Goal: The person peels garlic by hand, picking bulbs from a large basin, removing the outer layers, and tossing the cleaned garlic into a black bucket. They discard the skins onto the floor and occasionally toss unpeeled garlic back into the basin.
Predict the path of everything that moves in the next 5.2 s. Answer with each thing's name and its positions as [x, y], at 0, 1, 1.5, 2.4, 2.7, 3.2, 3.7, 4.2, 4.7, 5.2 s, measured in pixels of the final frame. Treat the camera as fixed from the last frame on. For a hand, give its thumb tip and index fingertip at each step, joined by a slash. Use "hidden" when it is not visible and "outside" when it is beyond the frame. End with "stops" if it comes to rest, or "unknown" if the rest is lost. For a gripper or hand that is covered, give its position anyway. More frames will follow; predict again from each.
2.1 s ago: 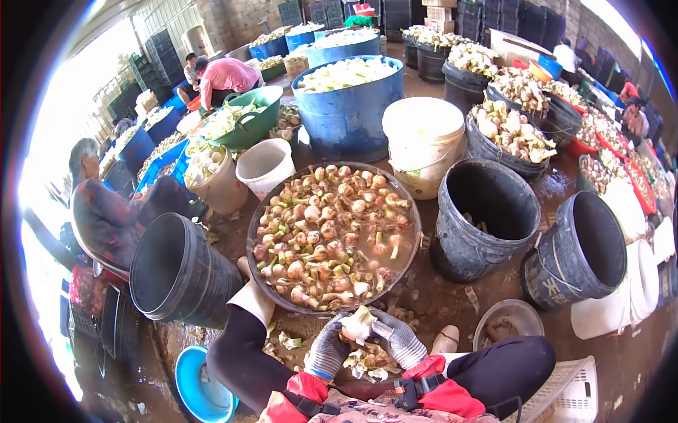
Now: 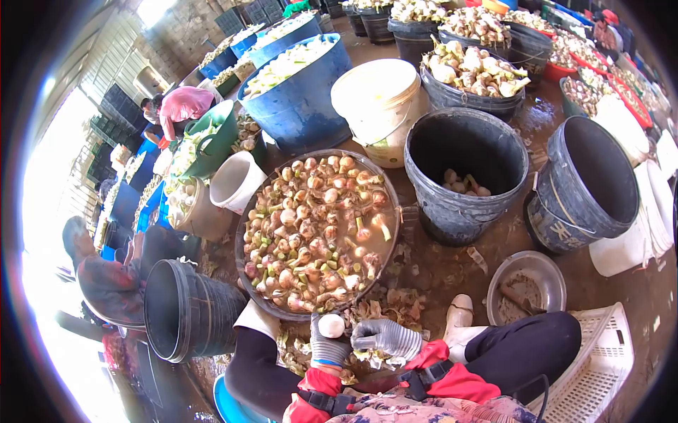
garlic bulb: [332, 326] [334, 320] [388, 187] hidden hidden hidden hidden hidden hidden hidden
garlic bulb: hidden hidden hidden hidden [351, 284] [363, 276] [347, 327] [361, 333] [351, 332] [346, 319]
left hand: [313, 313]/[331, 313] [323, 316]/[342, 308] [354, 190]/[374, 193] [340, 263]/[337, 266] [347, 281]/[339, 266] [359, 280]/[357, 270] [360, 339]/[337, 316] [367, 345]/[352, 321] [334, 328]/[342, 320] [329, 316]/[331, 312]
right hand: [354, 340]/[354, 338] [367, 331]/[369, 308] [386, 305]/[384, 301] [389, 296]/[385, 297] [385, 306]/[383, 300] [378, 291]/[383, 279] [355, 321]/[354, 308] [368, 321]/[364, 308] [355, 328]/[351, 323] [351, 337]/[349, 329]

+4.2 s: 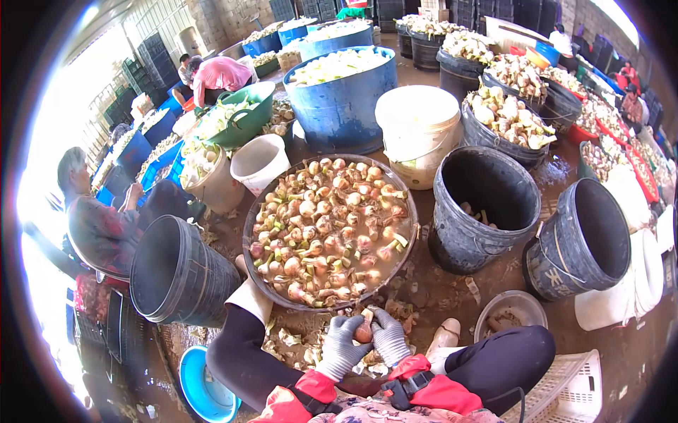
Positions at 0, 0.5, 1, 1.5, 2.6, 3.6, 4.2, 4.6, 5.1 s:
garlic bulb: [363, 331] [356, 328] [352, 315] [360, 339] [353, 338] hidden hidden hidden hidden
left hand: [368, 343]/[358, 318] [342, 321]/[348, 316] [337, 309]/[337, 307] [353, 341]/[355, 327] [359, 348]/[351, 330] [384, 275]/[369, 266] [358, 334]/[352, 318] [338, 331]/[344, 316] [358, 329]/[350, 318]
right hand: [373, 322]/[370, 309] [362, 324]/[357, 320] [354, 332]/[353, 326] [380, 326]/[381, 320] [413, 299]/[413, 293] [378, 316]/[378, 309] [367, 320]/[367, 309] [365, 325]/[363, 312] [371, 316]/[367, 311]

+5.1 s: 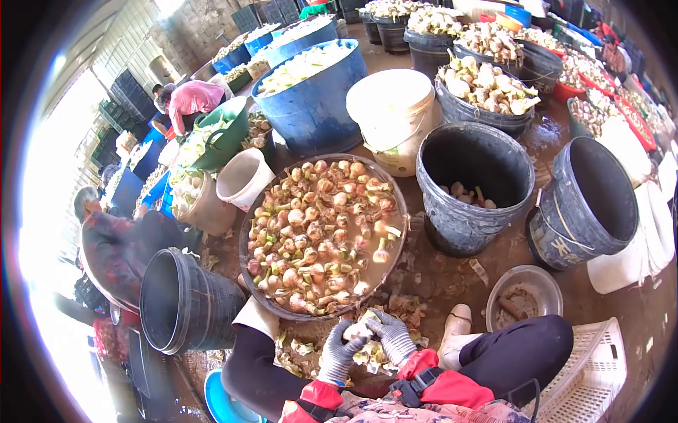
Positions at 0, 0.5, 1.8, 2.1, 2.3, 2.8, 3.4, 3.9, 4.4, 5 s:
garlic bulb: [358, 330] [349, 326] [338, 328] [362, 269] [444, 170] hidden hidden hidden hidden hidden
garlic bulb: [380, 255] [380, 255] [380, 255] [380, 255] [382, 254] [386, 250] [367, 326] [361, 325] [362, 325] [357, 329]
left hand: [357, 335]/[351, 323] [344, 327]/[338, 319] [322, 327]/[334, 323] [344, 276]/[354, 270] [389, 195]/[405, 193] [393, 246]/[391, 243] [374, 336]/[358, 310] [342, 319]/[357, 319] [371, 323]/[362, 312] [364, 335]/[349, 312]
right hand: [370, 320]/[366, 314] [363, 327]/[359, 318] [395, 299]/[391, 293] [382, 316]/[379, 312] [377, 317]/[374, 312] [394, 301]/[391, 299] [372, 320]/[371, 304] [371, 319]/[370, 307] [376, 315]/[375, 305] [365, 329]/[360, 325]

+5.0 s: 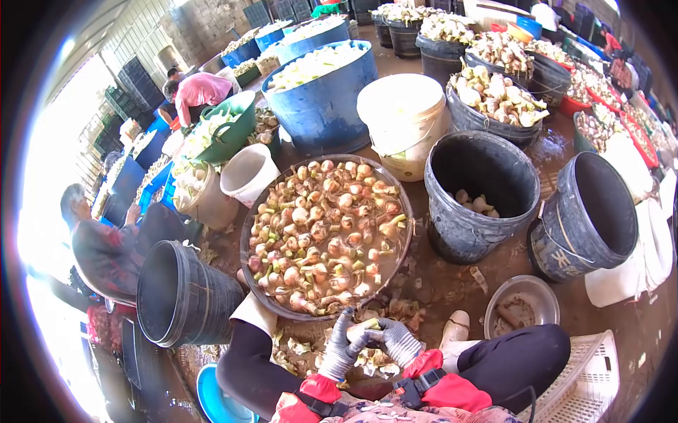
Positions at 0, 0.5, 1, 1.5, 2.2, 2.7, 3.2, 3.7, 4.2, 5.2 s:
garlic bulb: [359, 331] [361, 327] [367, 344] [350, 334] [338, 330] [392, 283] [494, 154] hidden hidden hidden
small garlic bulb: hidden hidden hidden hidden hidden hidden hidden hidden [370, 309] [362, 330]
left hand: [366, 337]/[351, 313] [358, 330]/[353, 321] [353, 337]/[360, 329] [359, 337]/[345, 319] [321, 320]/[340, 321] [399, 289]/[390, 274] [443, 149]/[462, 155] [387, 260]/[384, 253] [375, 322]/[369, 302] [368, 335]/[358, 321]
right hand: [367, 331]/[362, 326] [368, 328]/[364, 324] [387, 318]/[384, 314] [362, 333]/[363, 317] [373, 337]/[370, 329] [366, 340]/[364, 335] [370, 331]/[364, 322] [370, 321]/[369, 315] [380, 307]/[381, 293] [370, 323]/[370, 307]

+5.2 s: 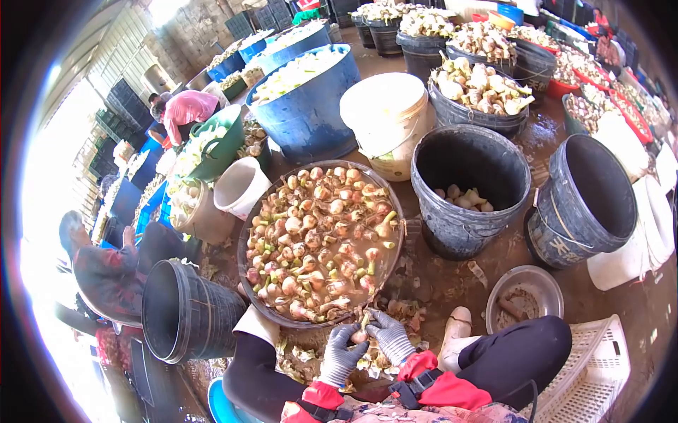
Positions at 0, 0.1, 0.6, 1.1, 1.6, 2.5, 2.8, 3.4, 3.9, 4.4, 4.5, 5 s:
small garlic bulb: [359, 335] [363, 336] [363, 332] [369, 322] [343, 336] [351, 355] [343, 351] [337, 349] [381, 316] [416, 285] stops
left hand: [365, 339]/[355, 326] [366, 339]/[363, 328] [367, 336]/[357, 320] [350, 330]/[351, 329] [328, 359]/[327, 349] [354, 373]/[338, 342] [339, 361]/[329, 342] [328, 350]/[327, 350] [317, 342]/[327, 343] [359, 356]/[352, 344] [361, 356]/[354, 345] [370, 345]/[365, 336]
right hand: [366, 327]/[365, 311] [370, 326]/[368, 310] [369, 328]/[365, 322] [359, 328]/[354, 322] [339, 343]/[331, 340] [337, 359]/[335, 352] [341, 351]/[337, 342] [345, 348]/[341, 337] [374, 317]/[369, 306] [437, 304]/[440, 298] [434, 297]/[439, 288] [411, 291]/[413, 288]

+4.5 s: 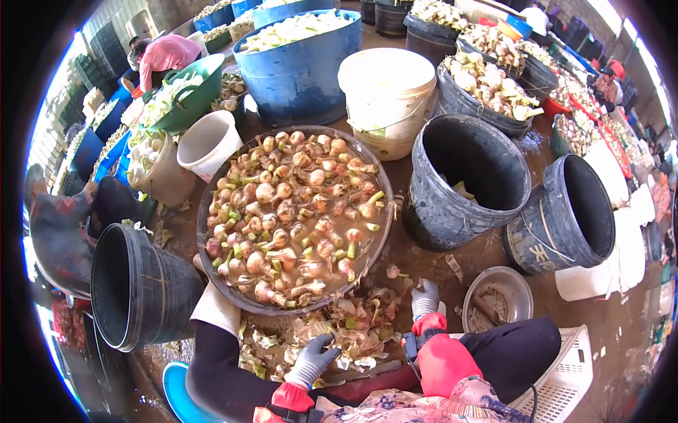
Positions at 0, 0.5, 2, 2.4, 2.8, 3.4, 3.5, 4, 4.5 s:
small garlic bulb: [394, 272] [391, 277] [328, 355] [326, 351] [159, 280] [201, 281] [201, 281] [201, 281] hidden
left hand: [339, 350]/[329, 336] [349, 338]/[342, 327] [310, 359]/[326, 350] [299, 356]/[312, 347] [145, 305]/[155, 298] [330, 286]/[318, 276] [328, 287]/[316, 275] [276, 308]/[271, 286] [193, 271]/[187, 260]
right hand: [413, 288]/[419, 279] [387, 279]/[389, 275] [325, 343]/[324, 331] [321, 350]/[321, 343] [340, 335]/[339, 329] [336, 333]/[343, 342] [336, 335]/[343, 341] [358, 304]/[345, 303] [325, 282]/[328, 268]

